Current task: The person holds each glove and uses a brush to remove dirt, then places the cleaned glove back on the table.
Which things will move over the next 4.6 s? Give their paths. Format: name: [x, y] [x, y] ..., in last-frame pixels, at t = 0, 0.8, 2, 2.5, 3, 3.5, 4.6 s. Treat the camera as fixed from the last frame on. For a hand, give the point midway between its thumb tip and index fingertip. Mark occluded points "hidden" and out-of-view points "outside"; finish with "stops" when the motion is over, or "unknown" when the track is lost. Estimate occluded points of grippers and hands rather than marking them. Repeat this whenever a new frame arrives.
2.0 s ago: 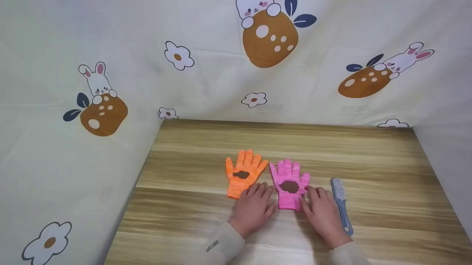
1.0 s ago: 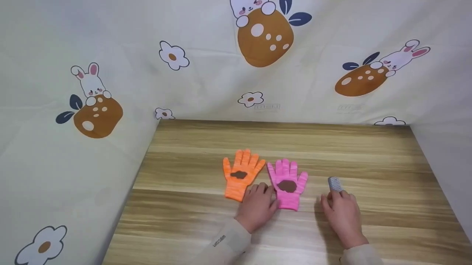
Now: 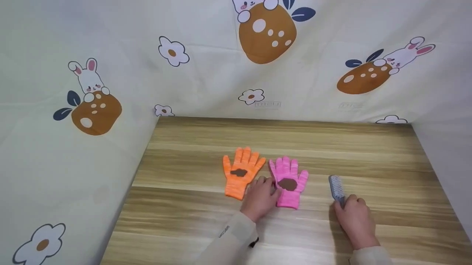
gray-blue cleaning brush: [339, 198] [339, 198] [332, 195] [324, 196] [318, 196] [307, 192] [302, 196]
right hand: [340, 207] [339, 208] [331, 201] [322, 202] [314, 203] [304, 197] [299, 204]

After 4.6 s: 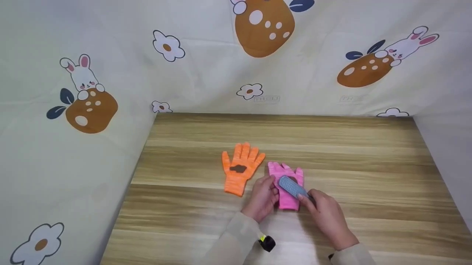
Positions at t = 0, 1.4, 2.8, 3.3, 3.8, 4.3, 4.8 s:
gray-blue cleaning brush: [301, 194] [294, 189] [300, 193] [302, 193] [301, 190] [292, 189] [297, 191]

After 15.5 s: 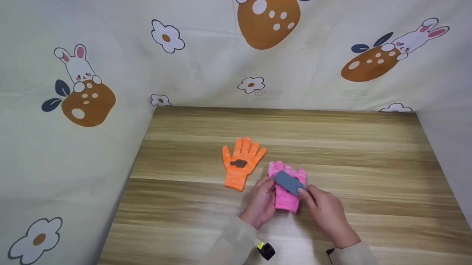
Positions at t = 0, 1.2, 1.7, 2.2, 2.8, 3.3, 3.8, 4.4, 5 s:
gray-blue cleaning brush: [299, 188] [302, 187] [297, 188] [304, 189] [306, 192] [308, 194] [305, 189] [303, 193] [307, 195]

